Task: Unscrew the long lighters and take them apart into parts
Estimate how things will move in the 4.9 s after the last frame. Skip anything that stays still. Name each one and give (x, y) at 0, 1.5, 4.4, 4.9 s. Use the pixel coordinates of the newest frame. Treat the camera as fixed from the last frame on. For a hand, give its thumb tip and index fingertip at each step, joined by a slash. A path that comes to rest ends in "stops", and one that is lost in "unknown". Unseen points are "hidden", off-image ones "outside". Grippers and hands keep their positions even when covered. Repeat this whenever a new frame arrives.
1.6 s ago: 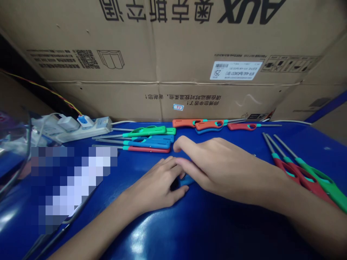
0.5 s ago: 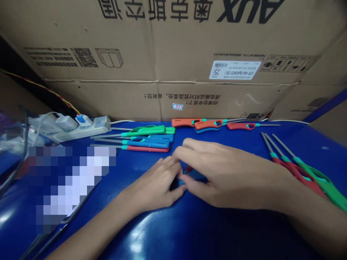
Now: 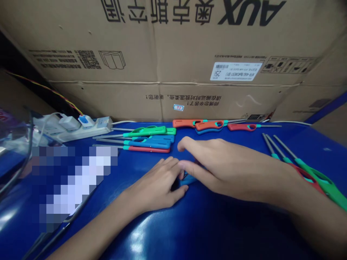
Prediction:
purple-handled screwdriver: hidden (201, 178) (294, 154) (252, 159)
blue long lighter: (190, 178) (221, 172) (144, 141) (145, 141)
red long lighter: (277, 158) (277, 158) (277, 158) (267, 193)
left hand: (186, 187)/(183, 182) (190, 168)/(189, 179) (170, 148)/(168, 131) (180, 165)/(186, 153)
right hand: (189, 165)/(190, 165) (196, 176)/(190, 179) (284, 142)/(294, 150) (239, 161)/(250, 168)

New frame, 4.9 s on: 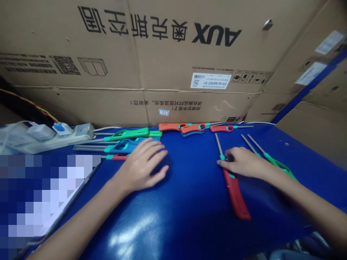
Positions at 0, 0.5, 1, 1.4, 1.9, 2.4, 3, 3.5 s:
purple-handled screwdriver: (229, 157) (212, 138) (199, 169) (193, 165) (193, 158) (192, 160) (183, 177) (184, 176)
red long lighter: (232, 182) (201, 174) (196, 179) (196, 180) (197, 179) (196, 179) (198, 184) (197, 182)
left hand: (166, 168)/(171, 156) (188, 200)/(185, 187) (182, 195)/(184, 188) (183, 196)/(185, 185) (183, 194)/(187, 182) (182, 195)/(187, 183) (179, 197)/(180, 190) (180, 197)/(183, 191)
right hand: (219, 160)/(228, 164) (205, 144)/(204, 142) (197, 170)/(199, 167) (190, 163)/(191, 163) (190, 154)/(193, 157) (189, 159)/(190, 156) (180, 188)/(175, 178) (178, 184)/(172, 172)

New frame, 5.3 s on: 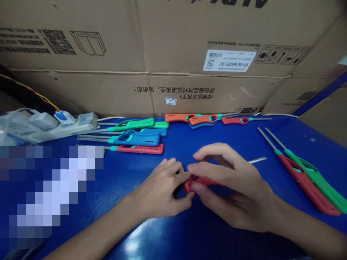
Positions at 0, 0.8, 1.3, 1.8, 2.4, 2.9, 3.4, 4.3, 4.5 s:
purple-handled screwdriver: (194, 176) (202, 169) (200, 173) (198, 174) (201, 169) (200, 172) (202, 172) stops
right hand: (205, 182)/(189, 173) (208, 178)/(196, 155) (209, 181)/(199, 168) (207, 184)/(197, 174) (203, 180)/(206, 170) (210, 180)/(200, 172) (203, 180)/(205, 163) (205, 179)/(202, 165) (213, 183)/(202, 164)

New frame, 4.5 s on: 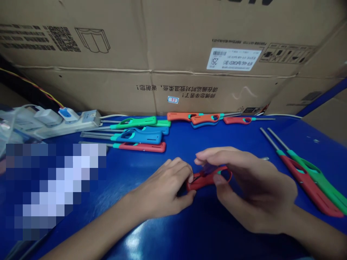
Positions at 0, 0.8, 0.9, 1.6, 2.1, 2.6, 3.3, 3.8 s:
purple-handled screwdriver: (206, 170) (203, 172) (202, 172) (202, 175) (205, 172) (223, 164) (211, 178) (210, 181)
red long lighter: (210, 177) (210, 177) (209, 177) (208, 177) (205, 176) (208, 174) (201, 174) (202, 175)
left hand: (193, 192)/(192, 185) (192, 193)/(193, 185) (192, 193)/(193, 186) (192, 192)/(195, 185) (192, 192)/(193, 187) (193, 187)/(191, 187) (183, 171)/(179, 176) (187, 164)/(185, 177)
right hand: (216, 181)/(206, 162) (209, 180)/(203, 170) (213, 181)/(203, 170) (209, 181)/(203, 174) (213, 182)/(208, 180) (227, 173)/(240, 153) (195, 185)/(195, 176) (192, 176)/(191, 177)

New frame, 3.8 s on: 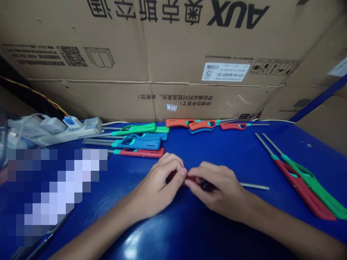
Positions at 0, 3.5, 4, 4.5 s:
red long lighter: (198, 180) (132, 142) (131, 138) (139, 135)
left hand: (184, 169)/(182, 181) (163, 147)/(171, 145) (160, 149)/(166, 141) (195, 206)/(197, 172)

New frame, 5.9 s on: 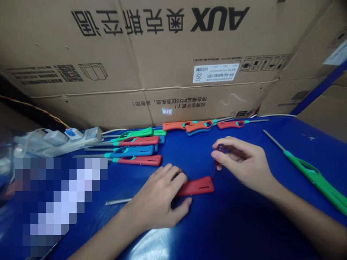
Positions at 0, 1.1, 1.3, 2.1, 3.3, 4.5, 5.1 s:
purple-handled screwdriver: (219, 156) (211, 163) (212, 166) (211, 164) (215, 171) (221, 165) (217, 166)
left hand: (186, 197)/(186, 189) (191, 197)/(194, 185) (188, 197)/(193, 186) (189, 196)/(193, 186) (190, 198)/(197, 186) (190, 198)/(197, 186) (206, 197)/(206, 190)
right hand: (213, 153)/(216, 150) (209, 168)/(207, 150) (205, 175)/(207, 158) (213, 170)/(207, 149) (217, 180)/(209, 167) (222, 171)/(212, 153) (220, 173)/(213, 159)

